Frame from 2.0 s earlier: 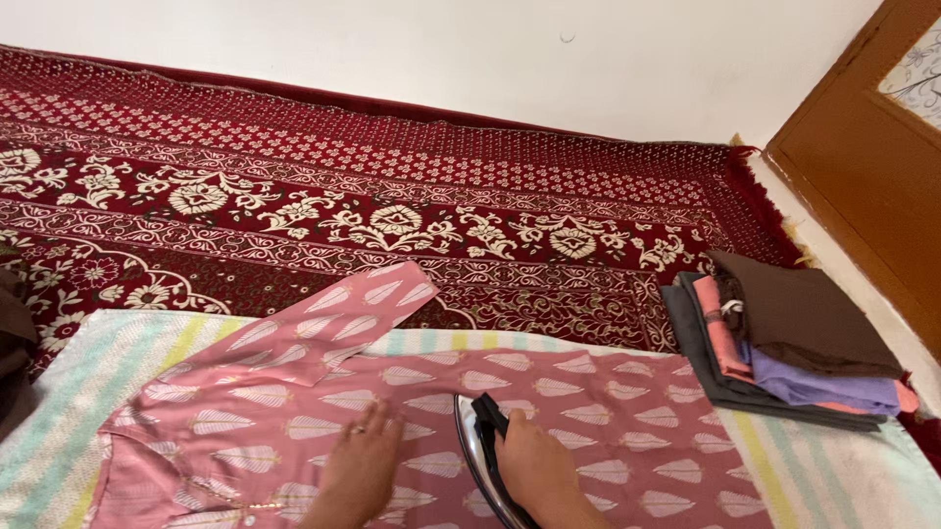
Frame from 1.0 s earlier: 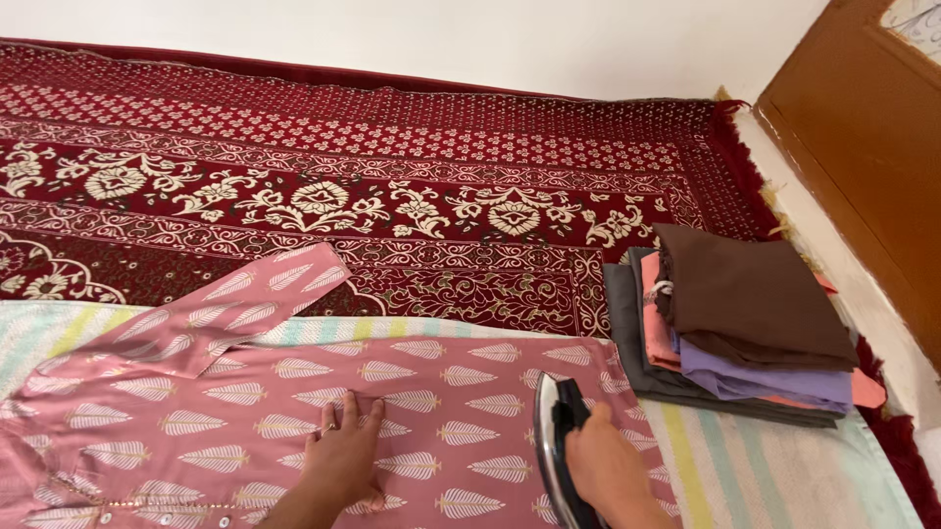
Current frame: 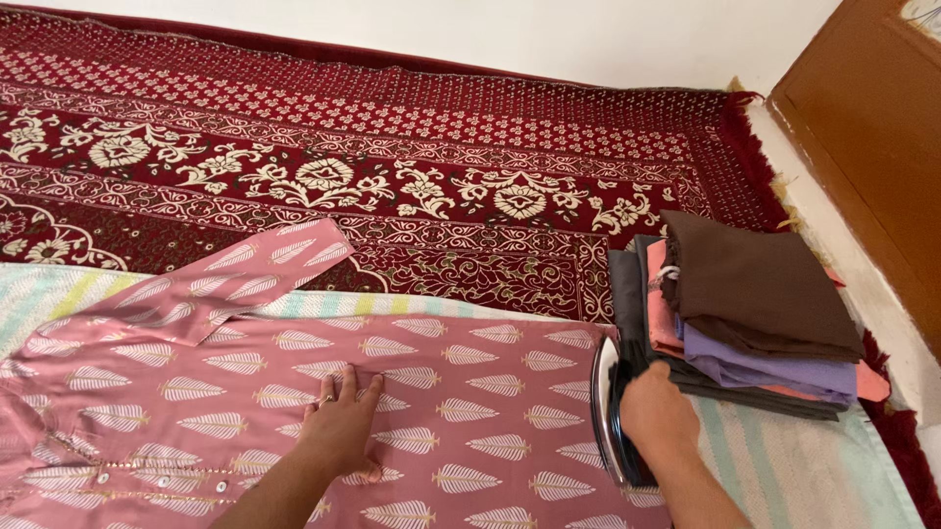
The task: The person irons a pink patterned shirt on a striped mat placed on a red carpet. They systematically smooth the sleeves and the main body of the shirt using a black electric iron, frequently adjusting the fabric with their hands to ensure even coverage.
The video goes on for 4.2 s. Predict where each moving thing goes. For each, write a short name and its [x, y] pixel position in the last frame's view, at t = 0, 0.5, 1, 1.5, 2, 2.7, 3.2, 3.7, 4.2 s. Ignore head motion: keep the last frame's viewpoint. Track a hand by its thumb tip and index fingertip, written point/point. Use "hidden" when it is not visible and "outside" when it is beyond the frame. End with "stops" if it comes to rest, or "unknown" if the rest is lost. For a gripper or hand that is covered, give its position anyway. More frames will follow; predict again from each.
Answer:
black electric iron: [623, 411] [629, 468] outside [536, 461] [525, 471] outside outside outside outside
left hand: [373, 485]/[380, 372] [371, 465]/[379, 440] outside/[327, 515] outside outside outside outside outside outside
right hand: [639, 383]/[658, 381] [641, 433]/[665, 432] [668, 512]/[691, 511] [528, 422]/[549, 418] [516, 434]/[542, 431] outside outside outside outside

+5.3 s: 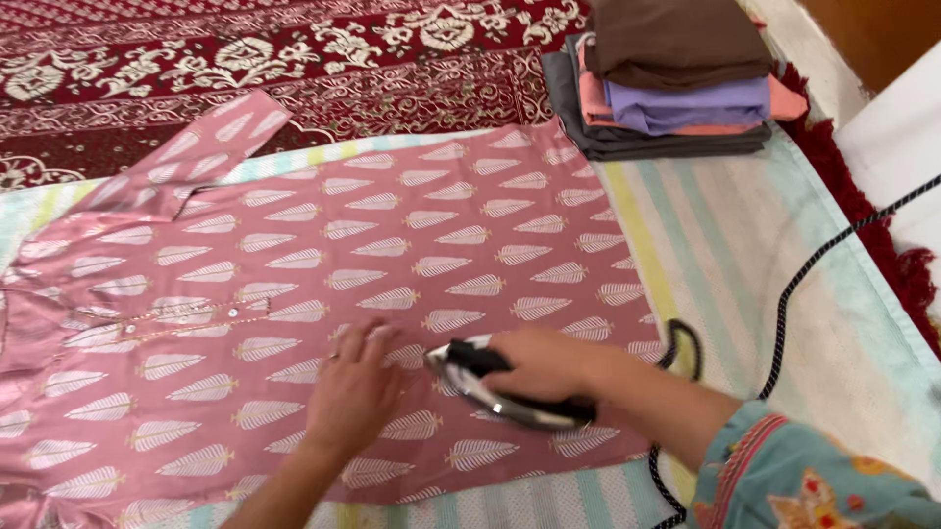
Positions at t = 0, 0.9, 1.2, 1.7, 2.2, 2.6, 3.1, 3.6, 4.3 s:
black electric iron: [509, 385] [624, 333] [494, 342] [221, 398] [115, 395] [82, 490] [445, 348] [615, 287] [702, 327]
left hand: [402, 364]/[394, 330] [306, 397]/[294, 347] [129, 450]/[138, 400] [71, 412]/[56, 390] [35, 409]/[43, 390] [43, 411]/[35, 381] [214, 361]/[244, 329] [387, 338]/[389, 303] [577, 426]/[572, 388]
right hand: [494, 388]/[489, 368] [623, 298]/[629, 313] [497, 329]/[502, 319] [214, 383]/[243, 373] [83, 379]/[119, 372] [54, 477]/[102, 461] [444, 324]/[466, 323] [614, 250]/[635, 261] [702, 287]/[724, 302]

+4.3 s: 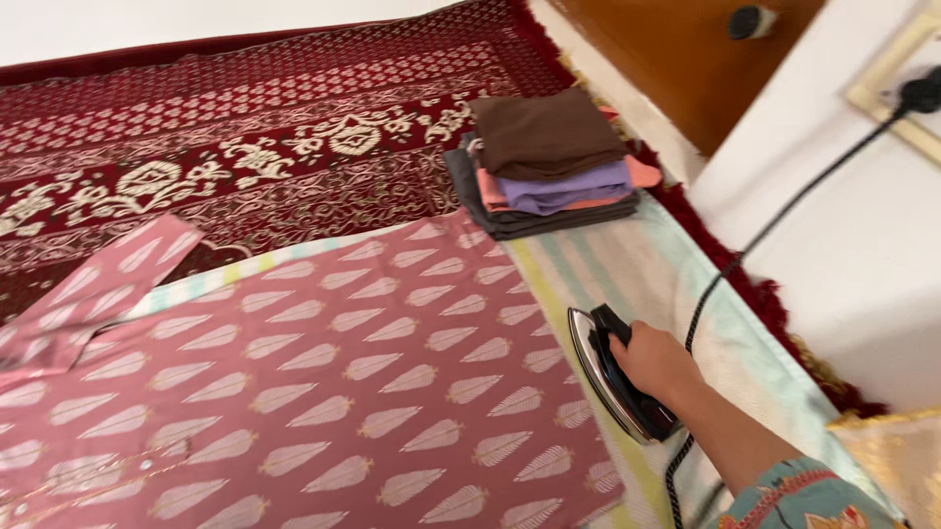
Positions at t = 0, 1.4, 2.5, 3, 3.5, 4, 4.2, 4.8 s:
black electric iron: [620, 375] [672, 364] stops
pink leaf-patterned shirt: [287, 408] [287, 408] [287, 408] [287, 408] [281, 429] [287, 410] [274, 387] [257, 340]
left hand: [520, 503]/[511, 461] [360, 445]/[359, 407] outside outside outside outside outside outside
right hand: [613, 337]/[635, 347] [728, 324]/[716, 328] outside/[446, 499] outside outside/[502, 508] [576, 459]/[570, 442] [565, 427]/[564, 409] [574, 309]/[557, 294]

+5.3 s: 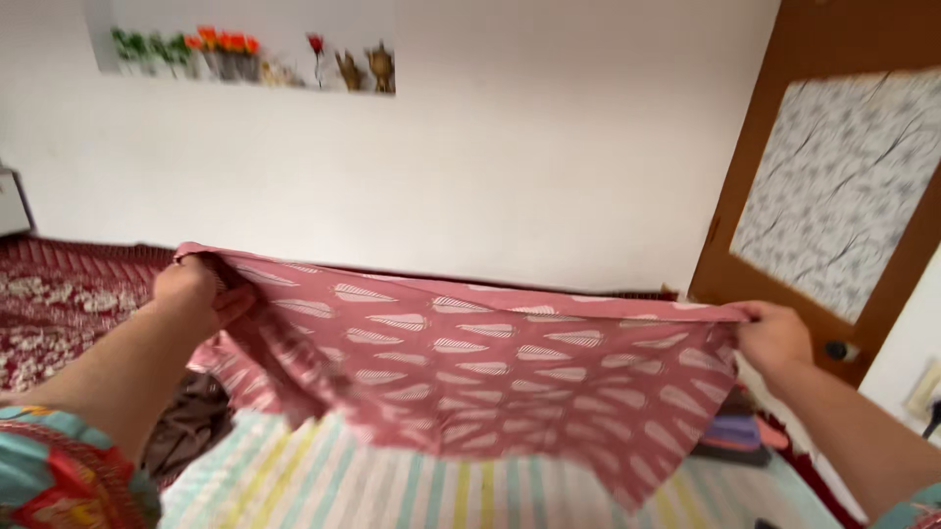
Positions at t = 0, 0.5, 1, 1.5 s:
pink leaf-patterned shirt: [478, 367] [405, 325] [417, 382] [472, 520]
left hand: [183, 257]/[198, 272] [15, 87]/[41, 96] [61, 196]/[84, 219] [254, 388]/[255, 404]
right hand: [739, 324]/[723, 314] [713, 246]/[700, 240] [720, 308]/[717, 309] [726, 444]/[736, 450]

